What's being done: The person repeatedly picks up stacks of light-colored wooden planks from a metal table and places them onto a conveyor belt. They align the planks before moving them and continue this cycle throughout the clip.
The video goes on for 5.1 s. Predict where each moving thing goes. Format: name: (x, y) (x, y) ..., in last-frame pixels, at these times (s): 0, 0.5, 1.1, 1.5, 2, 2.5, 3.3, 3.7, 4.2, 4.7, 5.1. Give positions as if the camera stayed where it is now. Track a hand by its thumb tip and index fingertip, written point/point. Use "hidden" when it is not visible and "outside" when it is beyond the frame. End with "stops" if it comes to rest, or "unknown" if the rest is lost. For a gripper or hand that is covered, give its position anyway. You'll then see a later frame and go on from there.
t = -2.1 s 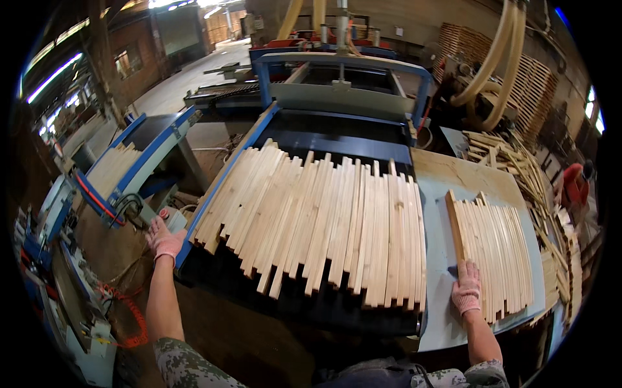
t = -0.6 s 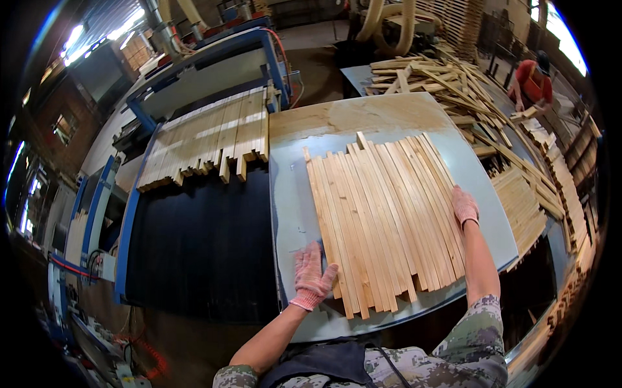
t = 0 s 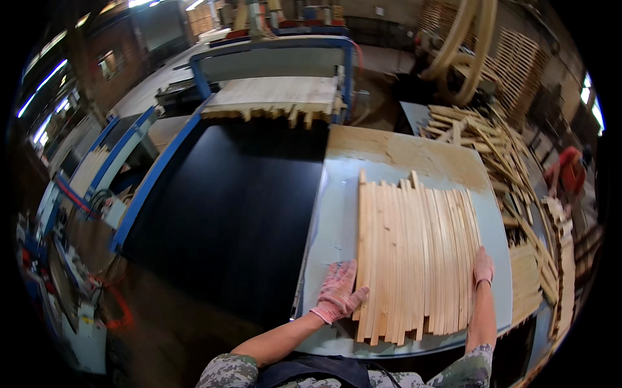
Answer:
first bundle of pale wooden planks: (418, 260) (387, 254) (224, 225) (187, 214) (193, 187) stops
left hand: (368, 290)/(352, 261) (341, 279)/(321, 245) (183, 227)/(174, 210) (167, 219)/(157, 208) (185, 208)/(181, 197) (373, 358)/(381, 354) (397, 328)/(392, 330) (450, 345)/(450, 342) outside/(476, 381) outside/(489, 383) outside/(499, 376)
right hand: (480, 249)/(480, 256) (458, 257)/(455, 271) (279, 236)/(291, 244) (213, 223)/(220, 223) (241, 315)/(246, 312) outside outside outside unknown

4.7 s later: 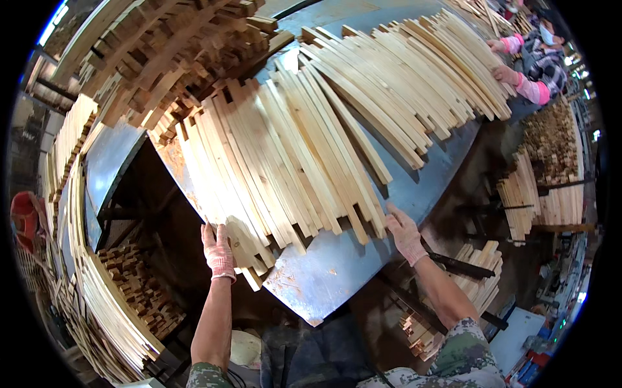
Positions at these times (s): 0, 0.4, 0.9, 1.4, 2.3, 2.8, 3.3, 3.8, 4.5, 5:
second bundle of pale wooden planks: (282, 165) (274, 170) (271, 183) (284, 254) (228, 313) outside outside outside outside outside
left hand: (219, 225)/(212, 221) (211, 208)/(195, 207) (213, 212)/(199, 216) (248, 297)/(255, 291) (225, 372)/(223, 353) outside outside outside outside outside
right hand: (388, 216)/(388, 204) (370, 166)/(372, 155) (348, 160)/(353, 140) (373, 239)/(379, 221) (305, 259)/(307, 252) outside outside outside outside outside

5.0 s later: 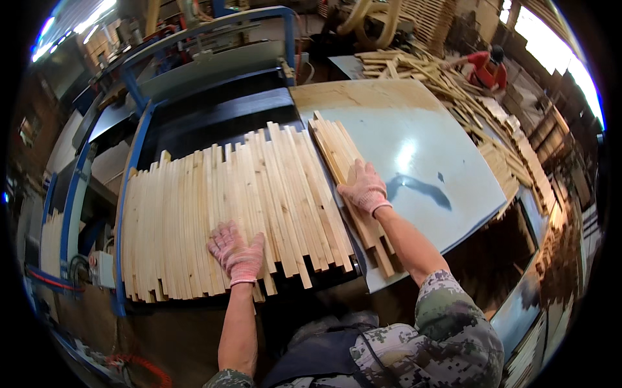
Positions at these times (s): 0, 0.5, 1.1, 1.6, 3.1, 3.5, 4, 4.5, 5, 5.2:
second bundle of pale wooden planks: (282, 206) (282, 208) (263, 209) (284, 151) (284, 151) (284, 151) hidden hidden hidden hidden
small bunch of wooden planks: (352, 189) (371, 184) (403, 171) (403, 171) (403, 171) (403, 171) (403, 171) hidden hidden hidden
left hand: (259, 237)/(229, 224) (177, 256)/(159, 248) (114, 272)/(93, 270) (187, 361)/(196, 350) (319, 325)/(307, 325) (357, 296)/(346, 301) (423, 274)/(409, 274) (484, 258)/(478, 260) (508, 230)/(504, 231) (509, 225)/(504, 227)
right hand: (342, 190)/(361, 163) (347, 175)/(360, 152) (331, 176)/(333, 168) (349, 229)/(355, 213) (399, 349)/(396, 354) (417, 353)/(412, 356) (447, 340)/(444, 341) (466, 312)/(460, 314) (503, 275)/(501, 278) (509, 261)/(508, 263)

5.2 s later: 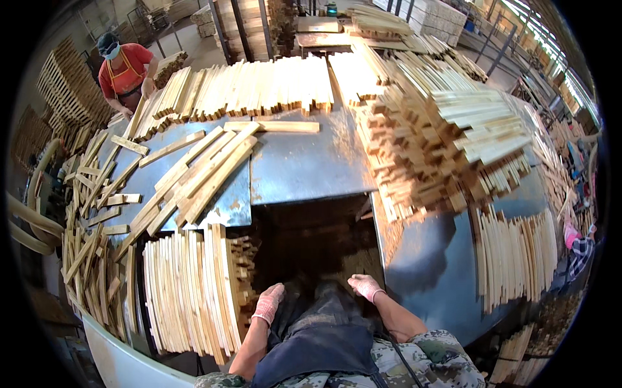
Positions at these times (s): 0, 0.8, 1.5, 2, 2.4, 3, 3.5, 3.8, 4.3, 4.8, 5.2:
single wooden plank: (272, 127) (272, 127) (296, 147) (203, 164) (193, 165) stops
loose bunch of wooden boards: (211, 175) (211, 175) (217, 179) (200, 175) stops
third bundle of pale wooden planks: (294, 85) (294, 85) (294, 85) (294, 85) (294, 85) (293, 84) (291, 84) (292, 91) (294, 145) (296, 160) (298, 164)
left hand: (281, 286)/(282, 284) (256, 202)/(257, 206) (227, 181)/(235, 183) (215, 178)/(224, 174) (252, 132)/(247, 136) (259, 117)/(243, 123) (265, 107)/(246, 106) (261, 118)/(247, 119) (246, 182)/(237, 189) (245, 180)/(234, 175) (246, 181)/(244, 179)
right hand: (350, 281)/(352, 285) (301, 160)/(306, 146) (331, 164)/(332, 148) (247, 138)/(241, 122) (302, 99)/(314, 87) (331, 96)/(344, 92) (328, 90)/(343, 88) (332, 99)/(348, 100) (348, 168)/(362, 173) (348, 183)/(362, 170) (351, 191)/(362, 185)

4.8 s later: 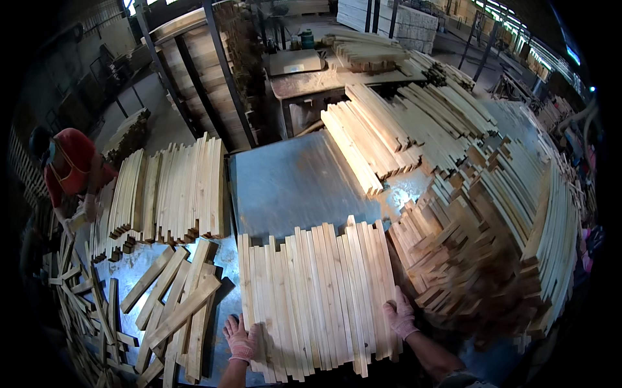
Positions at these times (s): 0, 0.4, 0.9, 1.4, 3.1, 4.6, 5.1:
third bundle of pale wooden planks: (319, 298) (324, 305) (329, 318) (293, 341) hidden hidden hidden
left hand: (257, 327)/(240, 316) (261, 335)/(254, 325) (273, 346)/(270, 335) (248, 386)/(238, 366) unknown
right hand: (386, 306)/(400, 285) (393, 316)/(401, 299) (395, 324)/(394, 318) (396, 317)/(391, 303) unknown

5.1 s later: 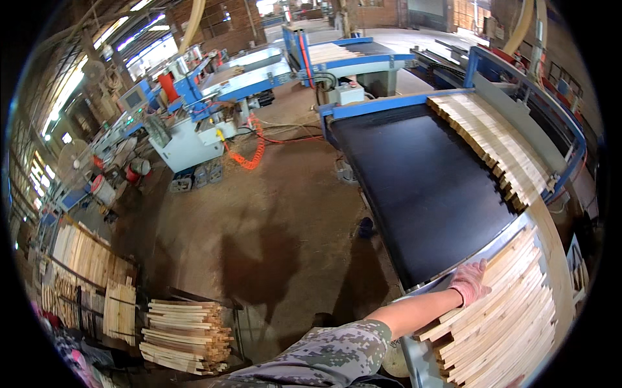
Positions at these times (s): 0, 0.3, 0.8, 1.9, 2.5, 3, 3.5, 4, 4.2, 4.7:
third bundle of pale wooden planks: (501, 320) (497, 314) (503, 307) (500, 327) (500, 330) (502, 331) (502, 332) (501, 331) stops
right hand: (525, 367)/(522, 371) (526, 359)/(522, 363) (527, 352)/(522, 358) unknown

